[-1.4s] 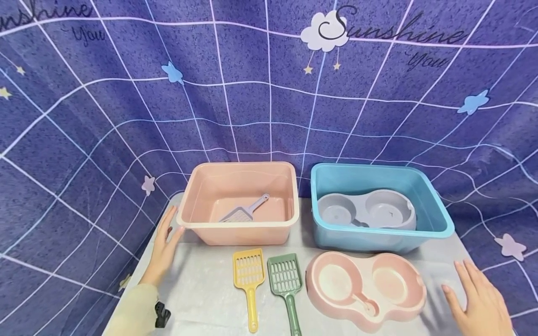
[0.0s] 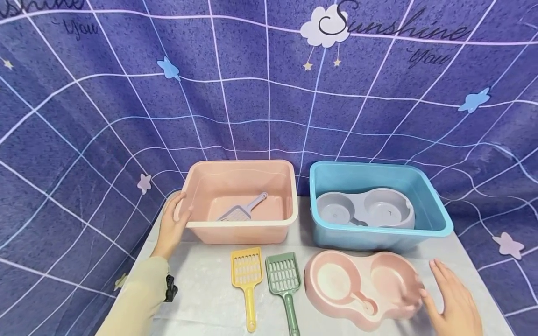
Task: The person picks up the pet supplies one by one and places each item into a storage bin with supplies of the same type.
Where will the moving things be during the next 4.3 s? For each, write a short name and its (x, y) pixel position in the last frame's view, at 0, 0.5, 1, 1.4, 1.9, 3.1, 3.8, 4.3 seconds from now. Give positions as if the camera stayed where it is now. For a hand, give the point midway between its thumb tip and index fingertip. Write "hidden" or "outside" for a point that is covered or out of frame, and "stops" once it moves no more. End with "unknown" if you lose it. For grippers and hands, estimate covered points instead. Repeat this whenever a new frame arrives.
right hand: (420, 274) (398, 284) (368, 285) (352, 287) (330, 293) (297, 305) (293, 306) (290, 304)

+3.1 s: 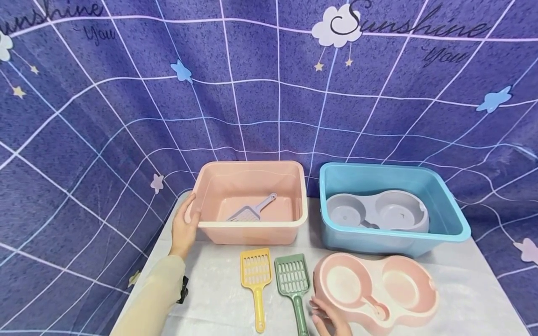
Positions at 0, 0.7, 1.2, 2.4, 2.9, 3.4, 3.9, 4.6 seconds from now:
right hand: (307, 307) (302, 308) (299, 305) (293, 305) stops

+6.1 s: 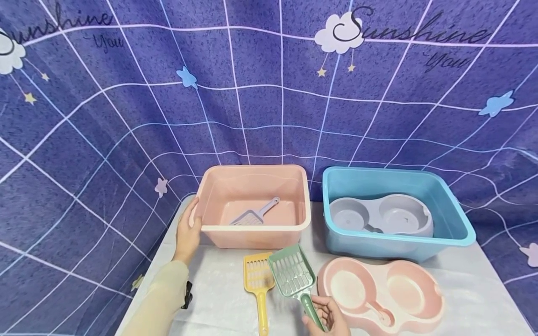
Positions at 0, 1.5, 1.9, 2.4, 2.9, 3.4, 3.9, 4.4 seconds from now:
green litter scoop: (298, 285) (297, 262) (299, 255) (297, 247) (297, 241) (295, 234) (291, 228) (286, 219)
right hand: (301, 307) (301, 285) (302, 276) (300, 268) (299, 261) (296, 253) (294, 246) (288, 237)

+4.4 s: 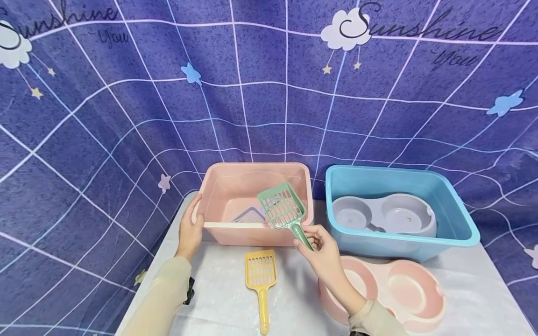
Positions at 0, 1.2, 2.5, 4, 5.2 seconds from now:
green litter scoop: (289, 217) (276, 192) (269, 182) (270, 181) (286, 208)
right hand: (291, 235) (279, 208) (272, 193) (271, 188) (279, 182)

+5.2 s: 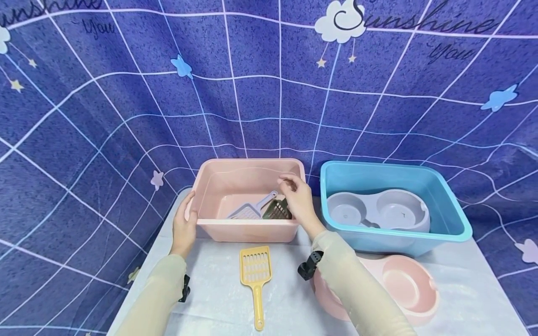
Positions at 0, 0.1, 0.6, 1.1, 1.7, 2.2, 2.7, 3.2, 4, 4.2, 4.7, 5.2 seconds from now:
right hand: (274, 179) (275, 178) (278, 178) (281, 181) (280, 191) (276, 206) (275, 223) (278, 235) (275, 261) (273, 268) (272, 276) (265, 285)

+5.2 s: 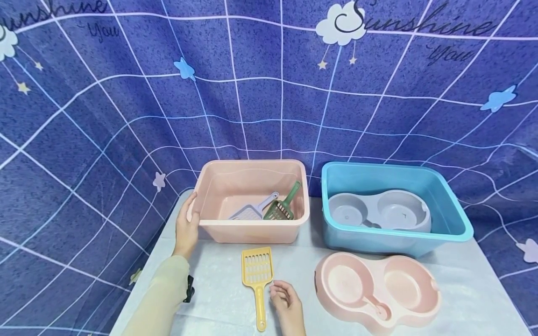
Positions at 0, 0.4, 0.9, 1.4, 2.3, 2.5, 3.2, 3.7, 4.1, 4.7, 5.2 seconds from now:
right hand: (267, 286) (263, 294) (260, 297) (255, 296) (258, 297) (259, 298) (263, 300) (264, 299) (265, 298) (262, 295) (262, 294)

